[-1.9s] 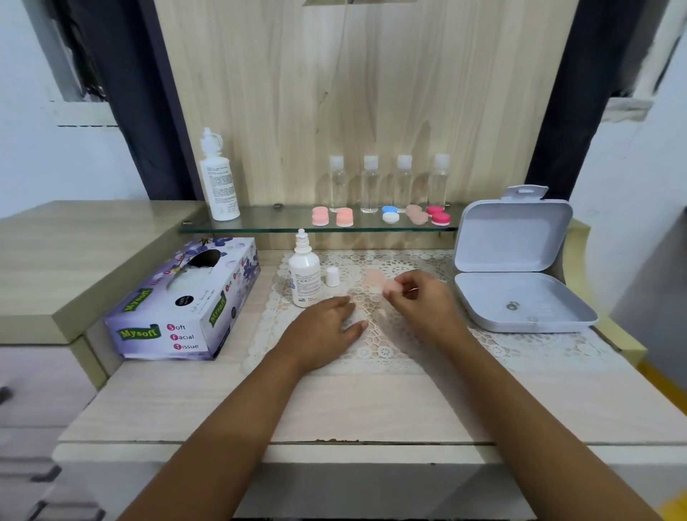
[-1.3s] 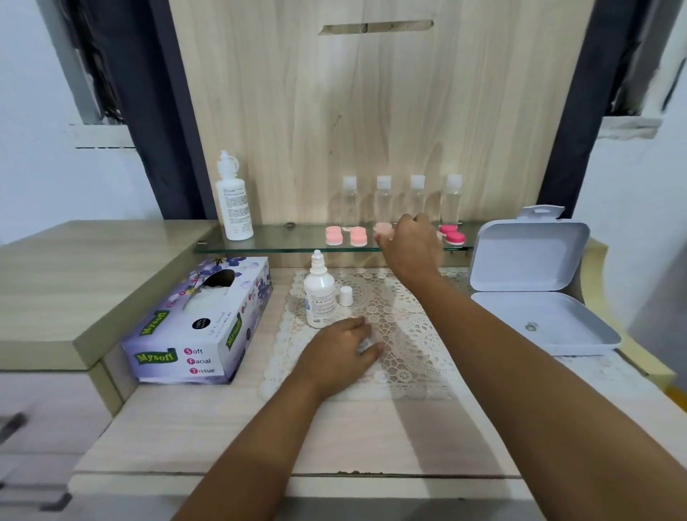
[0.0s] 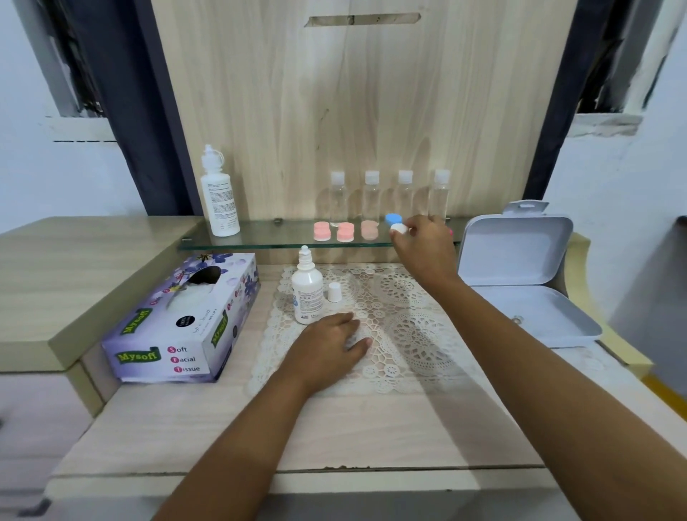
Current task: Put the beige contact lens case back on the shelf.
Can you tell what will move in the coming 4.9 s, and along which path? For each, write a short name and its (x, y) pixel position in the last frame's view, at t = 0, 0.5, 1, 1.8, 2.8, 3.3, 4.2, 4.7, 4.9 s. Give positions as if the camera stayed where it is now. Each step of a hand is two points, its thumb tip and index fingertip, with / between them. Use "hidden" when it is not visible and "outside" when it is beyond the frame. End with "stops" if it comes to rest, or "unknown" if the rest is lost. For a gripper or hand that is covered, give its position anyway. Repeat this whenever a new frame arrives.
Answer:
translucent contact lens case base: (396, 226) (377, 332) (378, 337) stops
blue lens case cap: (393, 219) (368, 328) (368, 333) (365, 336) (368, 336) (365, 331) (363, 319) stops
white lens case cap: (398, 229) (388, 332) stops
left hand: (370, 334)/(362, 312) (368, 334)/(363, 300) (372, 338)/(371, 322) (378, 345)/(368, 317) (363, 346)/(376, 321) (376, 336)/(369, 331) (351, 322)/(361, 302) (373, 343)/(369, 336) (374, 342)/(370, 334)
right hand: (396, 228)/(404, 223) (388, 335)/(380, 324) (382, 337)/(375, 326) (380, 338)/(375, 327) (381, 336)/(374, 327) (378, 338)/(373, 330) (380, 338)/(373, 326) (377, 341)/(382, 323) (378, 341)/(386, 335)

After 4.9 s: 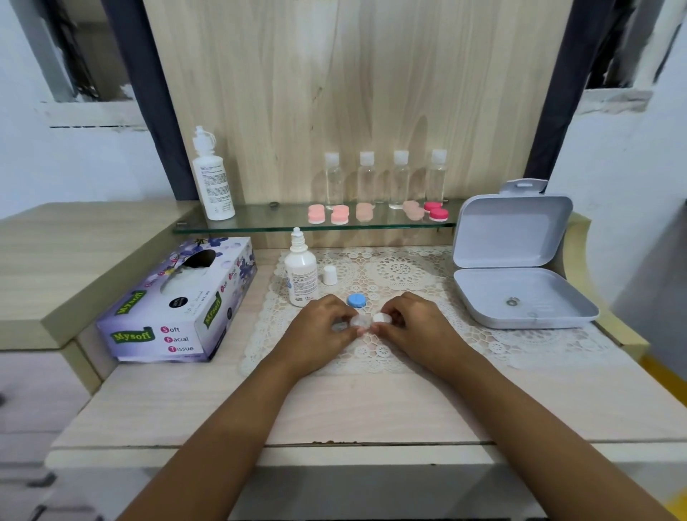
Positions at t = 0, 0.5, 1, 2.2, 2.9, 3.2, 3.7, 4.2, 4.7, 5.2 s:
translucent contact lens case base: (370, 321) (369, 322) (370, 322) (370, 321) (371, 317) (391, 302) (498, 275) (491, 274) (467, 270) (378, 317)
white lens case cap: (381, 317) (381, 319) (382, 317) (386, 303) stops
left hand: (366, 323)/(363, 315) (365, 323)/(363, 315) (365, 323)/(363, 316) (364, 323)/(362, 316) (363, 323)/(357, 298) stops
right hand: (371, 323)/(380, 316) (376, 322)/(370, 305) (369, 325)/(372, 298) (386, 301)/(387, 291) (378, 319)/(379, 308) (396, 297)/(400, 290) (492, 281)/(501, 265) (523, 286)/(491, 269) (479, 294)/(476, 270) (386, 319)/(390, 308)

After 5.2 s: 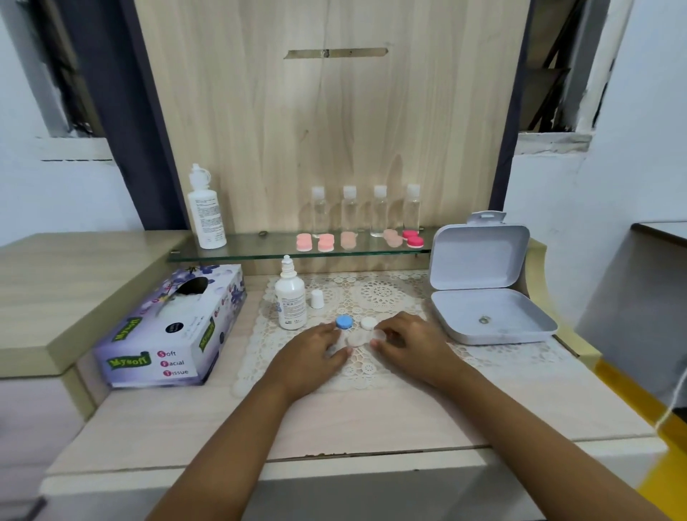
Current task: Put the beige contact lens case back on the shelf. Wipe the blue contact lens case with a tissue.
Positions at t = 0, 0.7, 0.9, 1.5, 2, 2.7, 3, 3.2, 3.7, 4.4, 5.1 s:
white tissue: hidden hidden hidden hidden hidden (186, 284) (220, 226) (294, 290) (350, 331) (361, 339) (361, 339)
left hand: (353, 341)/(346, 322) (271, 265)/(274, 271) (200, 260)/(207, 260) (183, 306)/(202, 299) (192, 287)/(197, 291) (193, 257)/(199, 258) (217, 196)/(224, 207) (305, 260)/(310, 268) (349, 326)/(353, 320) (359, 346)/(359, 342) (357, 348)/(356, 344)

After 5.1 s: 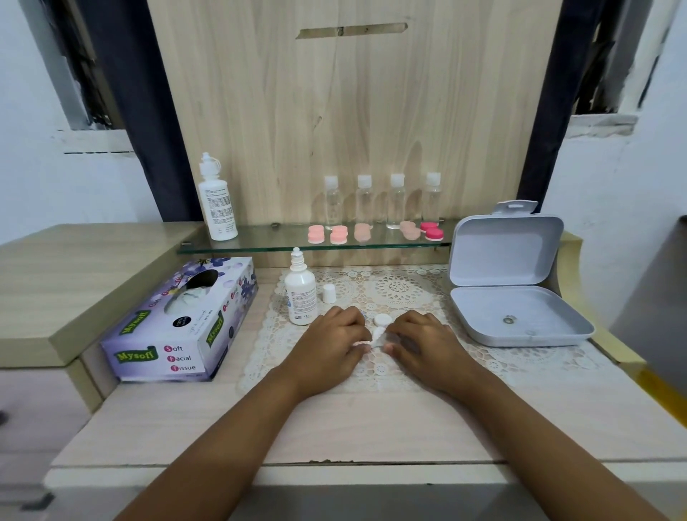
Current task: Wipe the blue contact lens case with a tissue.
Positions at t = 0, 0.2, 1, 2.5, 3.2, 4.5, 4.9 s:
white tissue: (374, 337) (376, 335) (374, 335) (404, 320) (387, 336) stops
left hand: (369, 346)/(368, 342) (371, 346)/(369, 343) (371, 346)/(367, 342) (373, 340)/(369, 327) (372, 339)/(372, 332) stops
right hand: (382, 339)/(382, 329) (383, 339)/(382, 329) (381, 340)/(383, 330) (404, 323)/(401, 317) (387, 340)/(381, 332) (385, 341)/(383, 333) (382, 341)/(387, 338)

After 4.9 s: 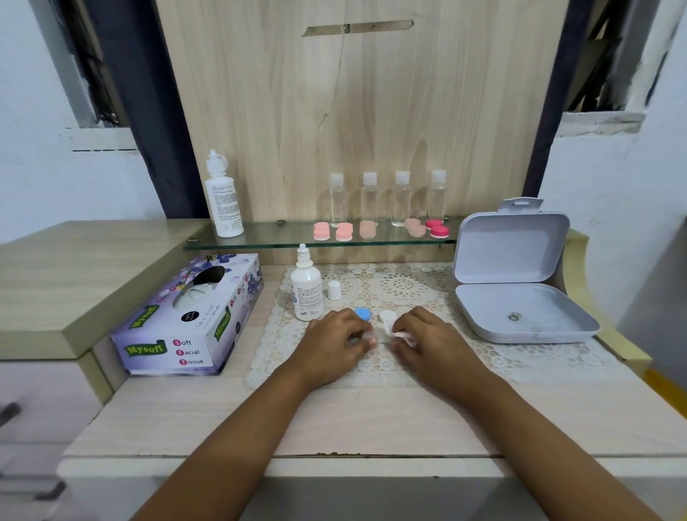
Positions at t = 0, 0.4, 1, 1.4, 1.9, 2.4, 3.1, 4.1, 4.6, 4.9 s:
translucent contact lens case base: (377, 335) (380, 333) (378, 321) (382, 319) (375, 319) (373, 318) (367, 322) (367, 321) (373, 315) (372, 314)
white tissue: (398, 332) (399, 325) (410, 324) (417, 305) (397, 316) (395, 320) (378, 324) (377, 311) (387, 316) (388, 317)
left hand: (376, 335)/(375, 329) (375, 329)/(374, 333) (379, 336)/(379, 314) (379, 329)/(380, 313) (374, 329)/(376, 307) (372, 329)/(373, 304) (374, 337)/(384, 314) (378, 334)/(386, 313) (376, 327)/(381, 303) (375, 326)/(378, 302)
right hand: (388, 337)/(393, 334) (398, 326)/(395, 320) (397, 322)/(391, 304) (425, 310)/(411, 292) (404, 323)/(393, 313) (402, 326)/(391, 314) (385, 335)/(369, 325) (381, 332)/(367, 324) (398, 325)/(387, 318) (399, 327)/(385, 321)

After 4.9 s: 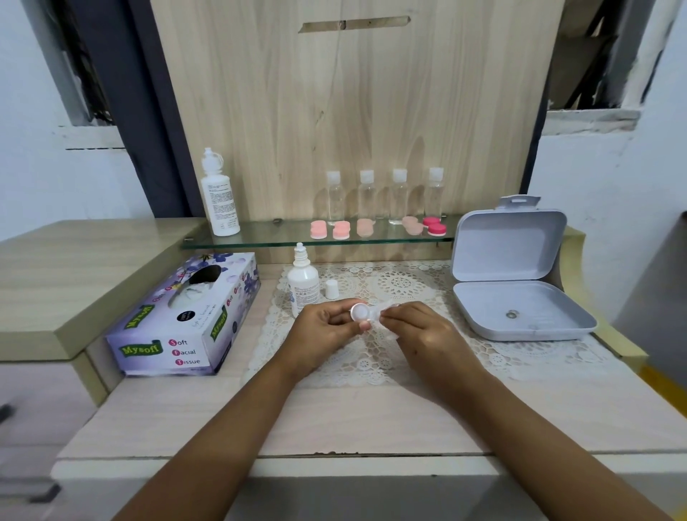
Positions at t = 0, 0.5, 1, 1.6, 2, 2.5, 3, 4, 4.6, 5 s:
translucent contact lens case base: (369, 313) (373, 314) (379, 328) (376, 330) (366, 332) (366, 332) (366, 332) hidden hidden hidden
white tissue: (385, 316) (408, 320) (403, 333) (403, 338) (412, 333) (401, 327) (182, 379) outside outside outside
left hand: (373, 324)/(376, 300) (370, 327)/(373, 301) (371, 326)/(372, 318) (366, 328)/(366, 311) (373, 342)/(352, 295) (336, 357)/(328, 330) (117, 461)/(130, 409) outside outside outside
right hand: (397, 325)/(382, 319) (392, 314)/(386, 302) (401, 336)/(391, 324) (410, 343)/(395, 335) (414, 334)/(415, 345) (410, 331)/(411, 340) (194, 379)/(203, 373) outside outside outside

